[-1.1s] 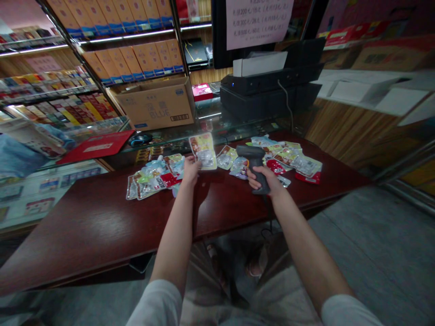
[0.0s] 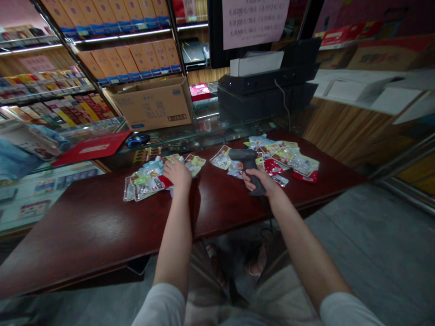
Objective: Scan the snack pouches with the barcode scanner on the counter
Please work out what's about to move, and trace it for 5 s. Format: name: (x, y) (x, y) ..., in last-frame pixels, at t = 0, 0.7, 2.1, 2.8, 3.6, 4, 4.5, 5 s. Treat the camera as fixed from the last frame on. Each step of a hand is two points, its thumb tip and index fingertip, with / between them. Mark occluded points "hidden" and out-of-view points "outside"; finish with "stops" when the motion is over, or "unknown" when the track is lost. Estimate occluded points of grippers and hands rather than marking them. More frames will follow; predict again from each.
dark gray barcode scanner: (249, 167) (255, 164) (250, 167) (262, 159) (288, 159) (286, 159) (277, 166) (276, 166)
yellow snack pouch: (193, 166) (174, 165) (173, 166) hidden hidden hidden hidden hidden
yellow snack pouch: (222, 158) (222, 158) (192, 146) (181, 160) (197, 160) (210, 158) stops
light blue spouted pouch: (235, 168) (235, 168) (235, 168) (235, 168) (235, 168) (248, 161) (226, 145) (214, 145)
left hand: (181, 166)/(173, 156) (202, 165)/(191, 156) (196, 157)/(189, 148) (178, 164)/(166, 152) (206, 168)/(198, 161) (248, 173)/(233, 167) (230, 158)/(215, 149) (220, 156)/(206, 148)
right hand: (246, 172)/(249, 171) (250, 167)/(253, 168) (246, 172)/(249, 174) (257, 162)/(259, 166) (282, 159)/(279, 159) (281, 160)/(278, 162) (275, 168)/(271, 169) (273, 171)/(272, 171)

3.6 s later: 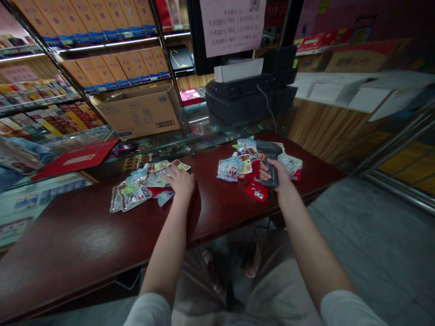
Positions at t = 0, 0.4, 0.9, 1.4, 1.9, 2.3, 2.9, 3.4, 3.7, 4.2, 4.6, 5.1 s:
dark gray barcode scanner: (271, 160) (269, 161) (261, 167) (260, 167) (264, 164) (288, 153) (287, 160) (304, 156) (279, 156) (242, 167) (244, 167) (294, 153)
yellow snack pouch: (177, 168) (185, 166) (185, 166) (185, 166) (185, 166) (185, 166) (185, 166) (185, 166) (185, 166) hidden hidden hidden
light blue spouted pouch: (229, 167) (231, 164) (210, 151) (200, 150) (196, 152) (175, 172) stops
yellow snack pouch: (243, 165) (243, 165) (243, 165) (243, 165) (243, 165) (243, 165) (240, 165) (223, 166) (206, 154) (191, 153) (192, 154) (186, 171)
left hand: (195, 173)/(187, 167) (236, 176)/(222, 170) (217, 162)/(203, 154) (207, 160)/(194, 153) (203, 163)/(190, 151) (179, 176)/(162, 168) (230, 173)/(221, 159) (222, 168)/(216, 168) (204, 155)/(204, 154) (190, 154)/(193, 153) (191, 154)/(194, 153) (185, 164)/(178, 155)
right hand: (265, 160)/(263, 161) (264, 162)/(262, 164) (259, 170)/(256, 171) (257, 172)/(257, 173) (261, 169)/(262, 172) (280, 155)/(279, 156) (284, 160)/(283, 161) (297, 159)/(293, 157) (272, 161)/(270, 162) (238, 170)/(236, 170) (241, 170)/(241, 171) (287, 153)/(285, 155)

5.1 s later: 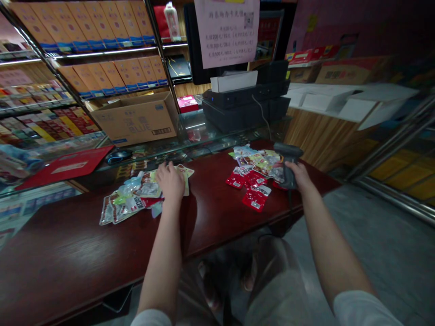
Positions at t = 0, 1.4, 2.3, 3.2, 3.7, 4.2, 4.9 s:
dark gray barcode scanner: (290, 162) (292, 165) (225, 180) (275, 158) (284, 161) (282, 162) (268, 163)
yellow snack pouch: (181, 181) (200, 190) stops
small red snack packet: (236, 180) (207, 167) (182, 165) (184, 175) (188, 182) (188, 182) hidden
small red snack packet: (253, 179) (253, 179) (253, 179) (253, 179) (253, 179) (252, 178) (200, 167)
left hand: (181, 173)/(174, 163) (210, 170)/(206, 166) (184, 168)/(184, 166) (188, 181)/(182, 171) (240, 177)/(236, 177) (249, 179)/(242, 178) (201, 169)/(196, 166)
right hand: (283, 163)/(281, 163) (286, 167)/(285, 168) (221, 183)/(218, 183) (270, 160)/(267, 165) (280, 162)/(273, 162) (277, 163)/(271, 164) (263, 165)/(259, 166)

